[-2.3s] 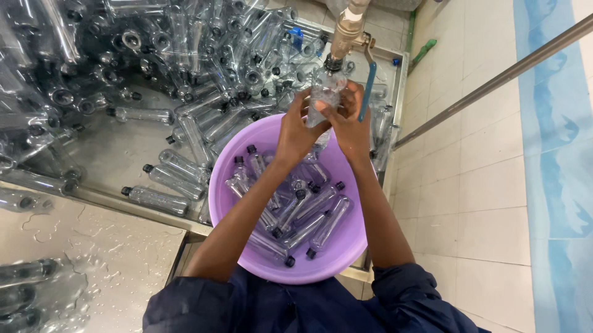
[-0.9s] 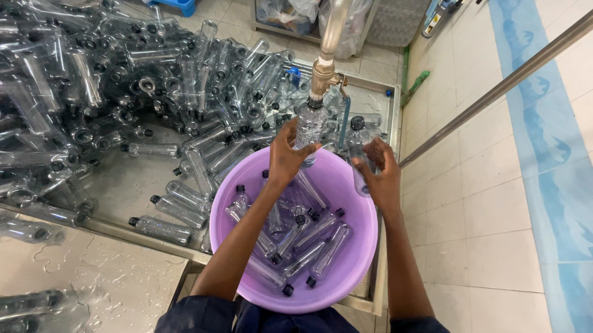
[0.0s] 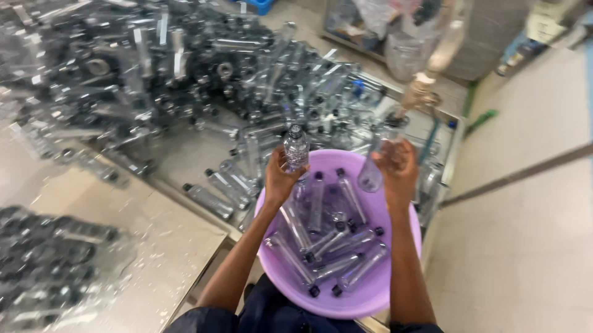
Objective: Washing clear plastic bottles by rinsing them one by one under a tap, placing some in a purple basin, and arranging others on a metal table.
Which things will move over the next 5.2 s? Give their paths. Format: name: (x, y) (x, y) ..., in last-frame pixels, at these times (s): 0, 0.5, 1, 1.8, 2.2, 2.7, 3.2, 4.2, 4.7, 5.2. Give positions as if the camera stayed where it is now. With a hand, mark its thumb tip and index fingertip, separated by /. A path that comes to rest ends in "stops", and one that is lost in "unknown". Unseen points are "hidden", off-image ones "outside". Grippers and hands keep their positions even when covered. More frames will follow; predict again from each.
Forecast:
clear plastic bottle with black neck: (296, 151) (121, 253) (84, 268) hidden hidden hidden hidden hidden hidden (76, 260)
clear plastic bottle with black neck: (380, 155) (381, 162) (383, 168) (380, 160) (386, 150) (388, 148) (388, 150) (380, 150) (290, 162) (129, 257)
clear plastic bottle with black neck: (350, 195) (350, 195) (350, 195) (350, 195) (350, 195) (360, 203) (371, 212) (413, 179) (382, 162) (395, 167)
left hand: (309, 173)/(290, 150) (149, 249)/(115, 253) (112, 257)/(72, 276) (183, 203)/(146, 210) (409, 173)/(389, 128) (401, 160)/(382, 136) (390, 158)/(376, 134) (391, 168)/(375, 142) (306, 176)/(286, 161) (153, 251)/(126, 254)

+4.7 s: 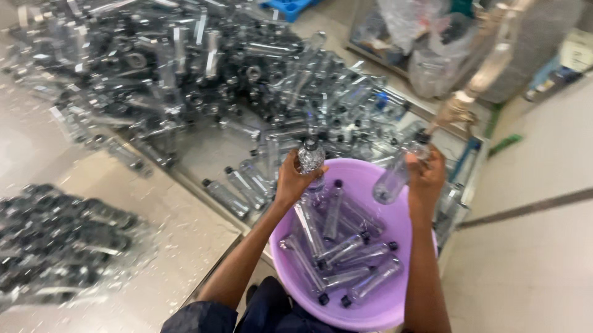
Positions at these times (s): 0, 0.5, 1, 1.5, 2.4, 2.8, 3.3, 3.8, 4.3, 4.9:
clear plastic bottle with black neck: (311, 162) (149, 243) (97, 270) hidden hidden hidden hidden hidden hidden hidden
clear plastic bottle with black neck: (400, 169) (411, 176) (419, 174) (407, 173) (397, 160) (395, 161) (389, 160) (387, 160) (369, 168) (208, 197)
clear plastic bottle with black neck: (372, 281) (372, 281) (372, 281) (372, 281) (372, 281) (377, 279) (434, 232) (457, 180) (428, 164) (406, 167)
left hand: (325, 177)/(306, 161) (171, 239)/(146, 240) (107, 258)/(75, 278) (142, 242)/(98, 262) (411, 180)/(392, 145) (413, 180)/(391, 144) (404, 178)/(387, 142) (400, 177)/(385, 144) (380, 188)/(363, 157) (227, 205)/(197, 194)
right hand: (408, 161)/(428, 150) (425, 154)/(419, 160) (427, 169)/(432, 170) (416, 166)/(439, 156) (369, 249)/(375, 228) (354, 311)/(343, 285) (448, 219)/(441, 203) (436, 181)/(463, 162) (408, 172)/(436, 151) (422, 163)/(438, 161)

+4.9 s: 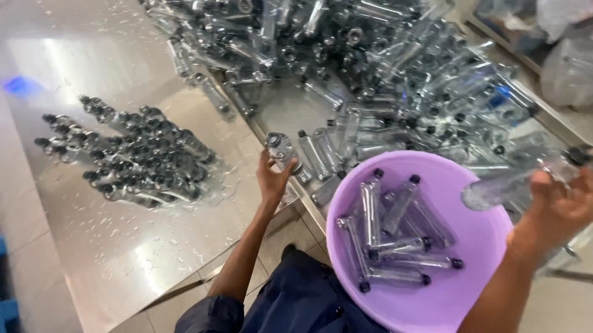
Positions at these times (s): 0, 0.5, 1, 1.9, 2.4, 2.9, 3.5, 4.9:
clear plastic bottle with black neck: (282, 153) (167, 216) (162, 210) hidden hidden hidden hidden hidden
clear plastic bottle with black neck: (519, 178) (518, 180) (516, 181) (544, 173) (542, 171) (536, 171) (529, 168) (246, 182)
clear plastic bottle with black neck: (400, 247) (400, 247) (400, 247) (400, 247) (400, 247) (463, 240) (590, 216) (500, 191)
left hand: (298, 165)/(272, 147) (187, 215)/(158, 219) (173, 206)/(133, 218) (522, 199)/(514, 152) (530, 197)/(515, 152) (525, 197)/(510, 153) (512, 193)/(502, 150) (268, 190)/(246, 179)

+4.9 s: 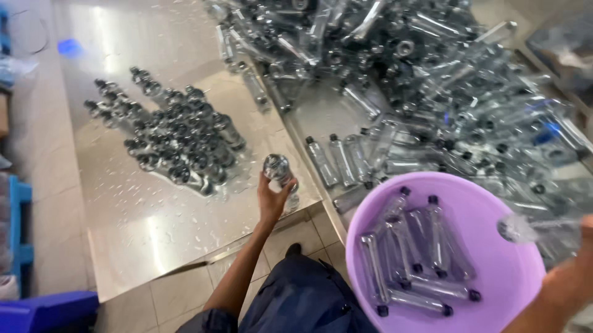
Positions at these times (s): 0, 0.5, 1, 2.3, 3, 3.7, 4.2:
clear plastic bottle with black neck: (279, 173) (178, 206) (179, 188) hidden hidden hidden hidden
clear plastic bottle with black neck: (542, 229) (553, 234) (563, 237) (582, 214) (577, 215) (563, 211) (455, 171)
clear plastic bottle with black neck: (445, 288) (445, 288) (445, 288) (441, 284) outside outside outside
left hand: (296, 185)/(276, 170) (197, 206)/(170, 202) (202, 199)/(149, 191) (571, 242)/(559, 195) (567, 243)/(560, 198) (554, 245)/(550, 203) (461, 203)/(447, 165)

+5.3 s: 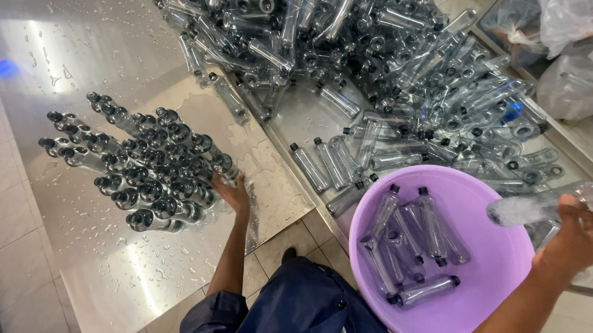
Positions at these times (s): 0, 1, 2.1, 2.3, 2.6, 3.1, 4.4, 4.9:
clear plastic bottle with black neck: (539, 205) (552, 193) (538, 188) (539, 188) (541, 188) (534, 186) (215, 191) (212, 189)
clear plastic bottle with black neck: (428, 290) (428, 290) (520, 290) (569, 273) outside outside (531, 214) (536, 212)
left hand: (243, 170)/(209, 170) (553, 236)/(542, 181) (531, 218)/(522, 179) (542, 222)/(527, 182) (544, 221)/(528, 182) (537, 224)/(519, 184) (233, 191)/(201, 190) (229, 190)/(195, 197)
right hand: (563, 206)/(572, 207) (552, 192)/outside (515, 269)/(541, 249) (544, 254)/outside (578, 245)/outside (582, 233)/outside (565, 204)/(569, 205) (563, 206)/(576, 210)

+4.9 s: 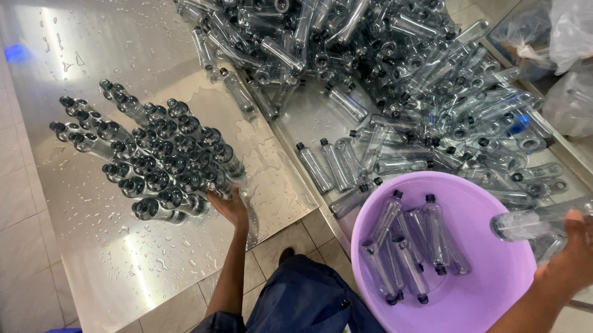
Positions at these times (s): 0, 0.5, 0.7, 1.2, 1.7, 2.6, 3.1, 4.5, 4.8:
clear plastic bottle with black neck: (542, 222) (577, 231) (574, 226) (580, 209) (558, 200) (560, 204) (531, 198) (209, 204) (216, 199)
clear plastic bottle with black neck: (435, 233) (435, 233) (435, 233) (435, 233) (475, 241) outside (584, 223) (540, 225) (566, 225)
left hand: (236, 185)/(201, 190) (224, 178)/(215, 192) (262, 193)/(246, 198) (558, 239)/(558, 185) (543, 228)/(530, 179) (550, 231)/(546, 186) (515, 227)/(513, 186) (225, 204)/(190, 205) (243, 200)/(206, 204)
right hand: (569, 218)/(582, 223) (578, 227)/outside (571, 224)/outside (556, 209)/outside (449, 209)/(449, 201) outside (572, 232)/outside (581, 222)/(590, 222) (589, 219)/outside

